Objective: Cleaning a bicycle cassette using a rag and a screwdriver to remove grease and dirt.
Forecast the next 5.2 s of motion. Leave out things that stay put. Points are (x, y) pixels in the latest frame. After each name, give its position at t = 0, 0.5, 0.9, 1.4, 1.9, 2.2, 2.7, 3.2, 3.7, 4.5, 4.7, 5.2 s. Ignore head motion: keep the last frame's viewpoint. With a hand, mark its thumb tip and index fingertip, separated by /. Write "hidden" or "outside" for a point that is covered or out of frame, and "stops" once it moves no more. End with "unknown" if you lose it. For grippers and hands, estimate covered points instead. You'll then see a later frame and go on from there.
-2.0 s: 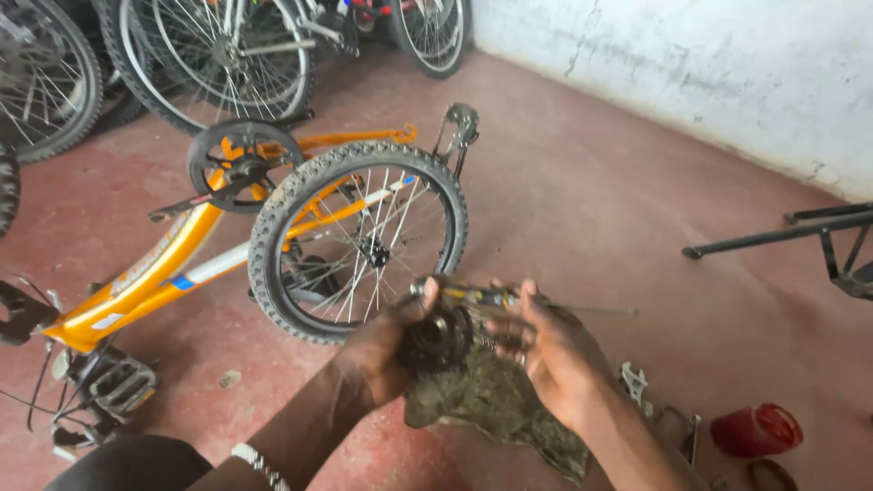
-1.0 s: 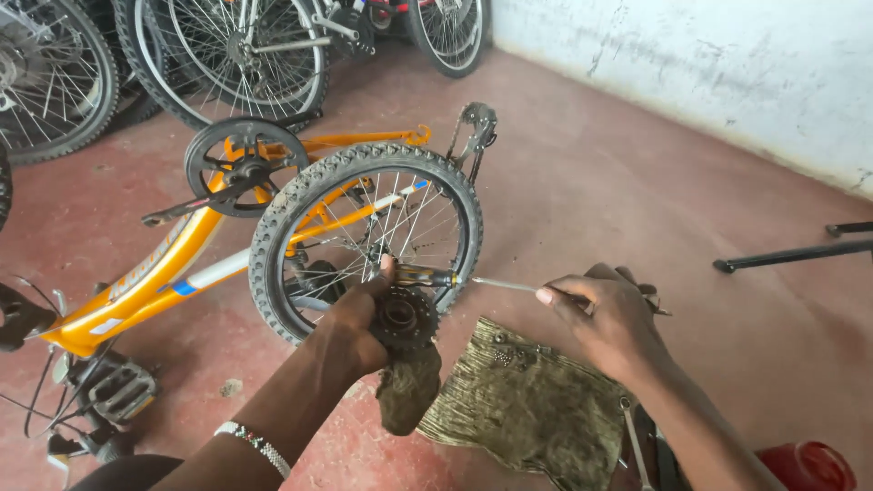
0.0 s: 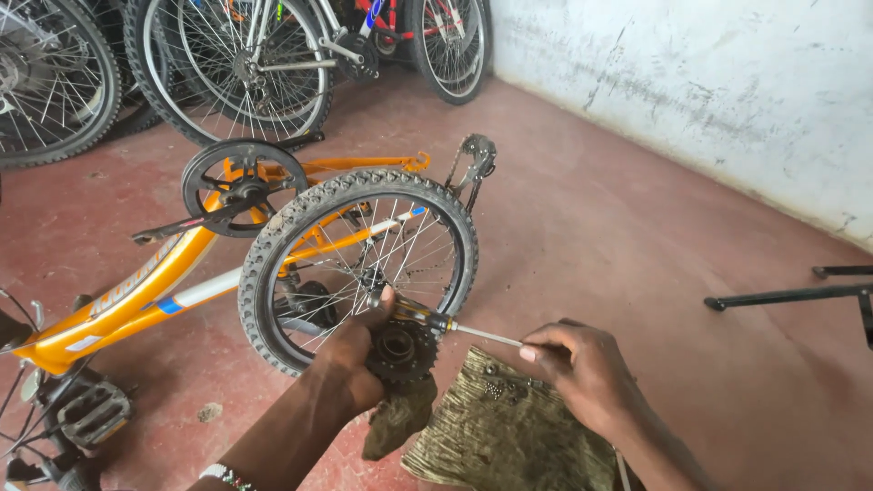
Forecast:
black bicycle cassette: (401, 349) (443, 358) (461, 341) (482, 314) (485, 314) (482, 313) (471, 299) (465, 289) (447, 277) (464, 283) (458, 283) (465, 287)
black and yellow screwdriver: (454, 326) (495, 332) (603, 258) (615, 272) (620, 273) (629, 275) (617, 271) (584, 277) (561, 297) (557, 295) (572, 293) (550, 295)
small greasy olive rag: (400, 416) (437, 421) (473, 400) (484, 366) (483, 363) (485, 363) (483, 349) (489, 325) (466, 322) (487, 325) (482, 329) (484, 334)
left hand: (385, 292)/(401, 311) (437, 295)/(451, 308) (456, 323)/(466, 310) (483, 309)/(487, 298) (486, 312)/(484, 285) (485, 311)/(485, 293) (473, 296)/(474, 281) (472, 294)/(469, 272) (450, 283)/(446, 265) (466, 292)/(464, 271) stops
right hand: (532, 357)/(526, 354) (485, 346)/(491, 331) (609, 252)/(588, 252) (622, 262)/(607, 257) (614, 267)/(599, 262) (616, 266)/(601, 260) (600, 269)/(586, 261) (554, 277)/(553, 260) (531, 305)/(552, 280) (531, 294)/(543, 282) (554, 289)/(559, 279) (532, 302)/(527, 285)

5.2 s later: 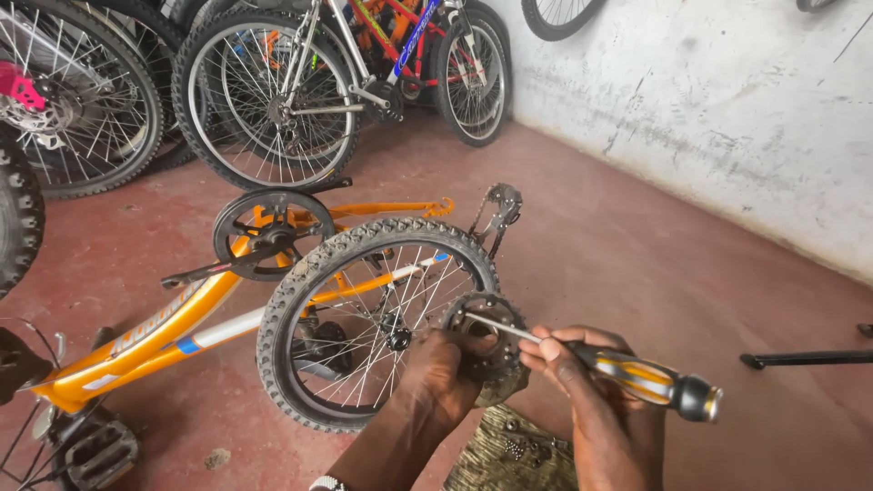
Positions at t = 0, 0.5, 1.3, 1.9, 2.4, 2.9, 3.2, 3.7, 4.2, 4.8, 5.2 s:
black bicycle cassette: (484, 333) (486, 338) (499, 334) (500, 337) (500, 336) (503, 339) (496, 342) (499, 343) (494, 336) stops
black and yellow screwdriver: (576, 353) (599, 344) (607, 333) (604, 334) (591, 346) (594, 340) (577, 348) (590, 344) (584, 333) (618, 339) (591, 361)
small greasy olive rag: (503, 383) (485, 387) (498, 398) (499, 398) (498, 395) (500, 405) (500, 406) (493, 408) (491, 402) (492, 410) (492, 401)
left hand: (485, 344)/(485, 320) (487, 345)/(480, 318) (499, 348)/(499, 321) (502, 352)/(499, 321) (502, 351)/(505, 307) (503, 354)/(495, 307) (494, 351)/(493, 314) (494, 351)/(491, 315) (490, 349)/(498, 319) (491, 350)/(486, 315) (487, 344)/(490, 312)
right hand: (557, 359)/(552, 340) (572, 357)/(575, 330) (572, 333)/(573, 323) (568, 342)/(578, 320) (547, 345)/(558, 335) (559, 341)/(566, 330) (541, 349)/(548, 338) (552, 344)/(563, 335) (545, 332)/(552, 326) (581, 338)/(589, 332) (547, 359)/(560, 352)

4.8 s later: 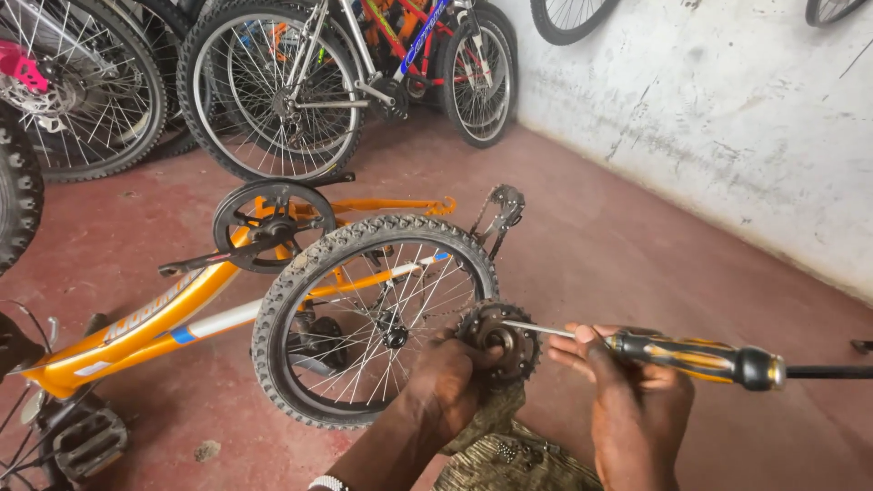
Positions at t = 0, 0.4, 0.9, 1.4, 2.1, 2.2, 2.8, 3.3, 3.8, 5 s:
black bicycle cassette: (498, 344) (494, 339) (506, 342) (512, 349) (507, 341) (507, 348) (507, 350) (496, 344) (486, 321) (475, 364)
black and yellow screwdriver: (622, 345) (595, 366) (596, 361) (629, 352) (611, 353) (609, 353) (600, 361) (639, 347) (587, 377) (601, 351)
small greasy olive rag: (491, 412) (493, 403) (498, 409) (497, 418) (504, 413) (504, 416) (503, 415) (488, 412) (502, 393) (532, 361)
left hand: (493, 352)/(489, 316) (489, 345)/(493, 313) (502, 355)/(500, 310) (514, 364)/(510, 323) (504, 350)/(506, 318) (501, 355)/(507, 325) (503, 352)/(510, 323) (489, 349)/(487, 320) (485, 329)/(478, 306) (471, 352)/(468, 333)
right hand: (585, 342)/(593, 337) (550, 362)/(564, 355) (554, 357)/(569, 349) (588, 349)/(594, 343) (565, 347)/(579, 346) (566, 352)/(579, 347) (557, 357)/(568, 353) (595, 342)/(606, 331) (554, 373)/(547, 362) (581, 333)/(570, 323)

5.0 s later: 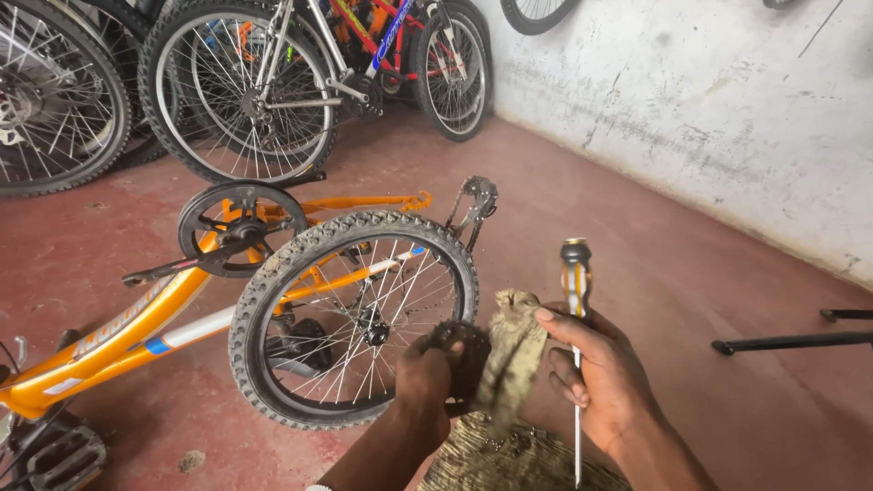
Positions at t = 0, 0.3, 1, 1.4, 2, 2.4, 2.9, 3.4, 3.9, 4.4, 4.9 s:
black bicycle cassette: (456, 360) (465, 366) (444, 362) (415, 336) (408, 327) (434, 334) (436, 329) (431, 329) (445, 334) (467, 332) (480, 334)
black and yellow screwdriver: (577, 341) (560, 367) (579, 329) (540, 359) (543, 407) (535, 400) (519, 411) (520, 411) (508, 419) (532, 398) (543, 409)
small greasy olive rag: (510, 355) (506, 374) (471, 370) (444, 339) (436, 335) (461, 341) (461, 340) (460, 340) (464, 347) (485, 370) (496, 348)
left hand: (451, 349)/(449, 329) (494, 344)/(498, 334) (457, 356)/(450, 336) (429, 344)/(415, 310) (424, 328)/(408, 306) (452, 325)/(442, 311) (442, 343)/(458, 300) (449, 314)/(440, 303) (458, 341)/(477, 322) (470, 368)/(477, 307) (489, 353)/(496, 308)
right hand: (556, 325)/(547, 315) (529, 340)/(524, 323) (570, 325)/(551, 307) (644, 361)/(534, 336) (527, 392)/(506, 371) (511, 395)/(506, 379) (509, 400)/(492, 372) (512, 407)/(489, 376) (500, 395)/(475, 382) (509, 360)/(506, 363) (509, 367)/(501, 354)

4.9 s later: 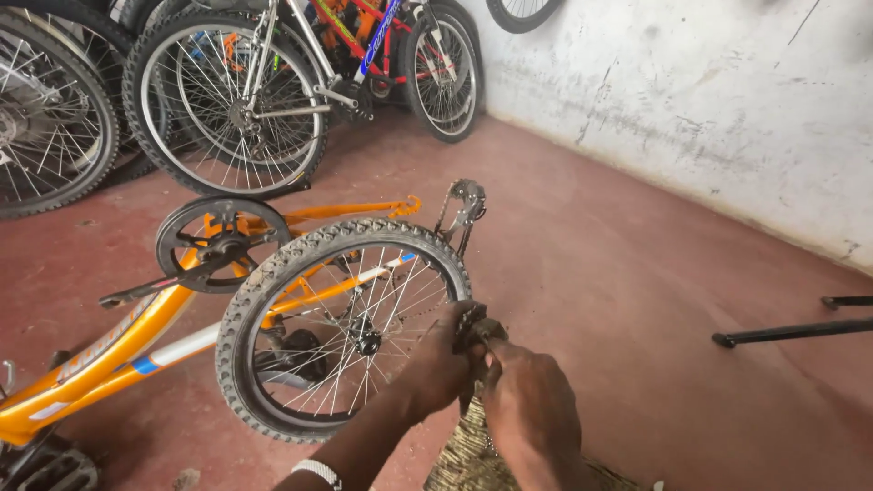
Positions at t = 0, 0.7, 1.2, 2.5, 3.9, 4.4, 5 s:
black and yellow screwdriver: (532, 409) (553, 419) (551, 426) (554, 414) (562, 371) (541, 369) (553, 381)
small greasy olive rag: (484, 349) (480, 343) (481, 340) (481, 344) (511, 354) (504, 331) (484, 342)
left hand: (478, 354)/(484, 309) (475, 350)/(483, 306) (472, 354)/(489, 315) (482, 352)/(487, 306) (487, 326)/(502, 305) (498, 358)/(504, 331) (486, 338)/(481, 320)
right hand: (497, 368)/(488, 355) (500, 368)/(490, 359) (501, 382)/(490, 353) (498, 368)/(492, 369) (502, 351)/(518, 332) (502, 344)/(503, 324) (515, 332)/(518, 371)

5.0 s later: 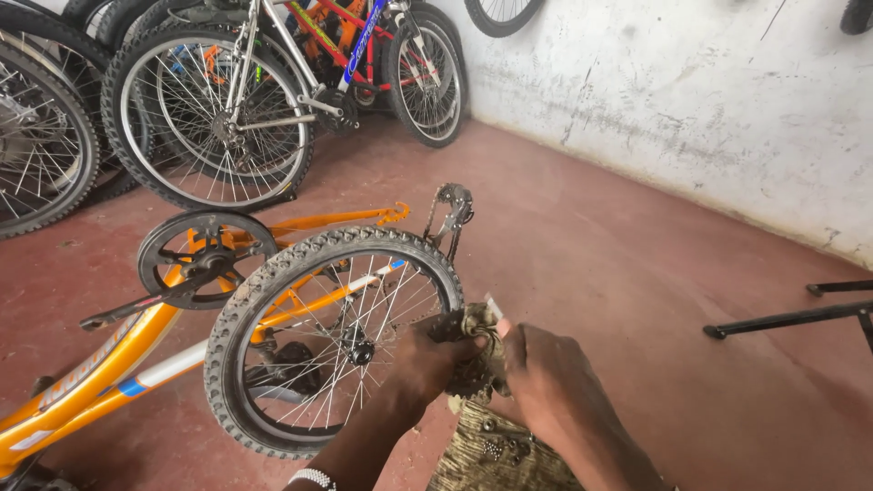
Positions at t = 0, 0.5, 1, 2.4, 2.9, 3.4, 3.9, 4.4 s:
black bicycle cassette: (458, 346) (462, 345) (466, 339) (463, 326) (461, 325) (460, 329) stops
black and yellow screwdriver: (548, 386) (576, 423) (552, 416) (534, 413) (517, 419) (515, 404) stops
small greasy olive rag: (479, 349) (483, 342) (495, 351) (489, 343) (485, 323) (487, 322) (479, 324) (480, 325)
left hand: (480, 345)/(475, 327) (483, 355)/(481, 342) (489, 333)/(498, 321) (432, 258)/(472, 305) (431, 283)/(475, 289) (423, 289)/(466, 292) (436, 277)/(472, 292) (444, 285)/(469, 302)
right hand: (509, 339)/(513, 378) (503, 354)/(520, 392) (499, 373)/(507, 408) (477, 369)/(485, 400) (479, 349)/(483, 384) (483, 362)/(479, 384) (474, 362)/(478, 386) (471, 364)/(472, 380)

